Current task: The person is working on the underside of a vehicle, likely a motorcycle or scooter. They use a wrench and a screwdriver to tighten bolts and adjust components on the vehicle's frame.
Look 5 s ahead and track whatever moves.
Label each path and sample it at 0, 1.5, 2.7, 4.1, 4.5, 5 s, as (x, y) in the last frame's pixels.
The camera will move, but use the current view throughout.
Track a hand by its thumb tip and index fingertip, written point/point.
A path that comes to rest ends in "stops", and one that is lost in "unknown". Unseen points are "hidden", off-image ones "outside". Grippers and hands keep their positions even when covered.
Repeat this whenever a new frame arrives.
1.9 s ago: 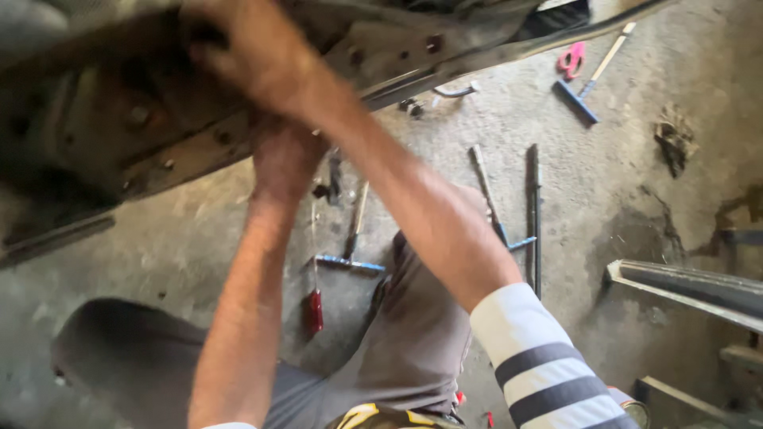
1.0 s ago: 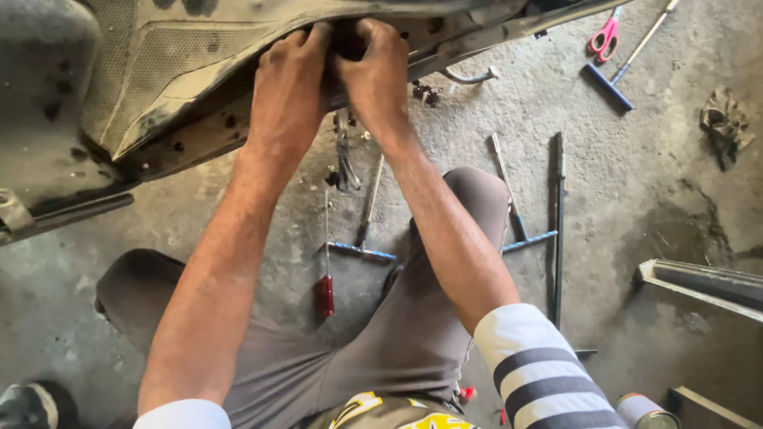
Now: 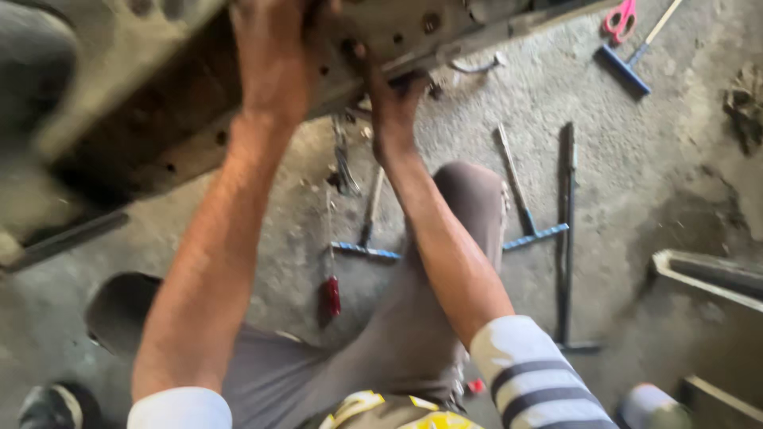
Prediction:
textured rubber scooter floor mat: hidden (129, 70) (155, 71) (159, 55) (163, 59) (189, 46)
right hand: (367, 67)/(396, 54) (370, 66)/(408, 52) (379, 57)/(411, 52) (525, 19)/outside (535, 3)/outside (526, 2)/outside

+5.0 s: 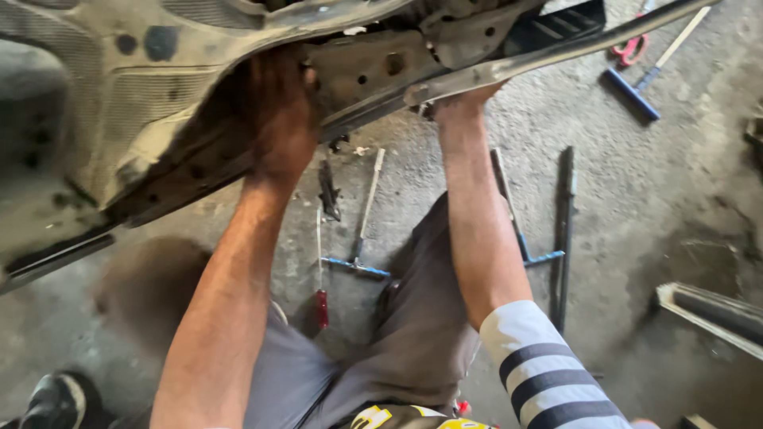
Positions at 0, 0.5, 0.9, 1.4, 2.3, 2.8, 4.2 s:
textured rubber scooter floor mat: (153, 87) (140, 95) (141, 100) (126, 105) (136, 94) (141, 99) (127, 122)
left hand: (312, 82)/(285, 46) (325, 80)/(296, 41) (348, 89)/(356, 63) (292, 82)/(307, 59) (282, 81)/(296, 65) (285, 82)/(295, 75) (303, 103)/(307, 102)
right hand: (507, 36)/(483, 9) (514, 39)/(488, 16) (514, 45)/(490, 24) (522, 47)/(502, 23) (484, 46)/(464, 24) (480, 53)/(464, 31) (372, 207)/(383, 210)

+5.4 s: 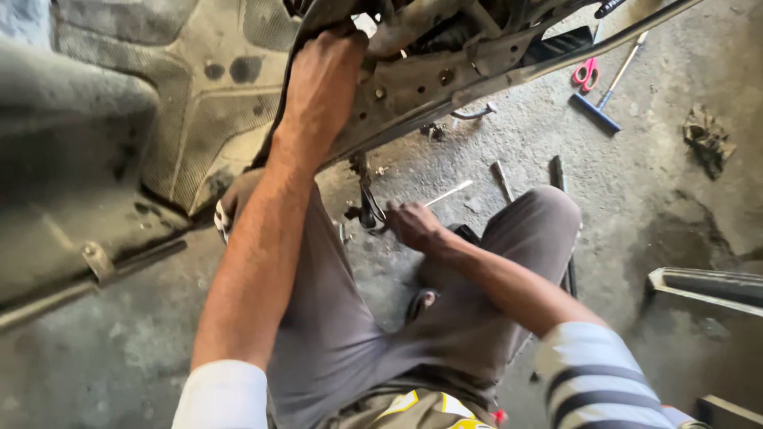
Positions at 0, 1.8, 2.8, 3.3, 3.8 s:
T-handle socket wrench with blue grip: (427, 205) hidden (424, 53) (455, 43) (448, 50)
left hand: (352, 60)/(357, 56) (362, 60)/(362, 38) (371, 83)/(378, 70) (354, 100)/(370, 87) (353, 95)/(371, 88)

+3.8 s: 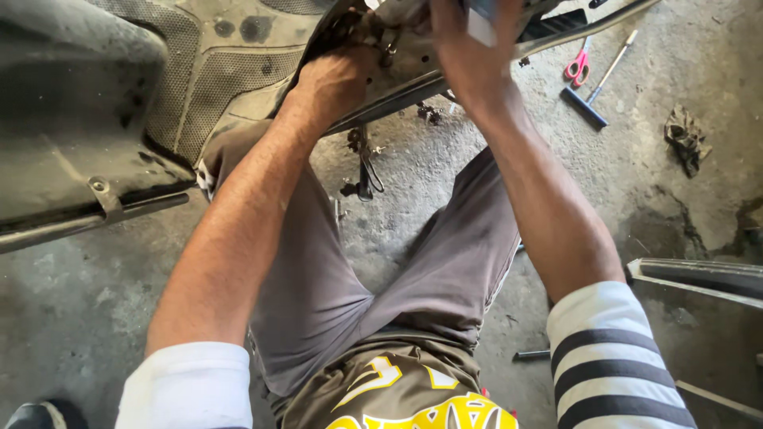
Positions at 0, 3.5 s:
textured rubber scooter floor mat: (232, 68) (177, 40)
right hand: outside (376, 9)/outside

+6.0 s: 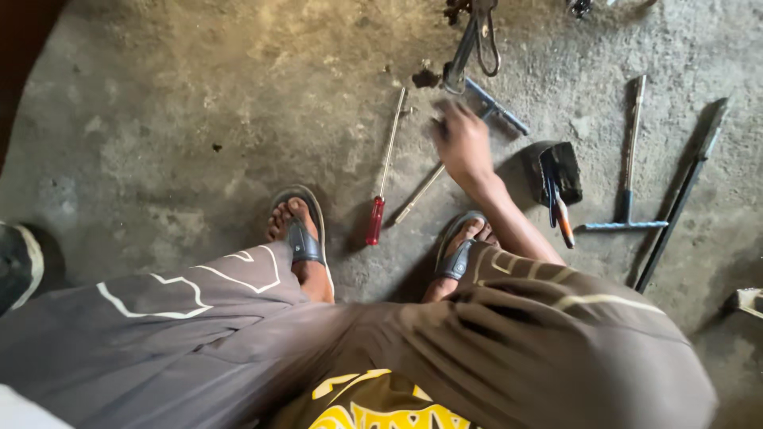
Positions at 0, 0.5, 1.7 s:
right hand: (435, 121)/(442, 100) (432, 114)/(433, 86) outside

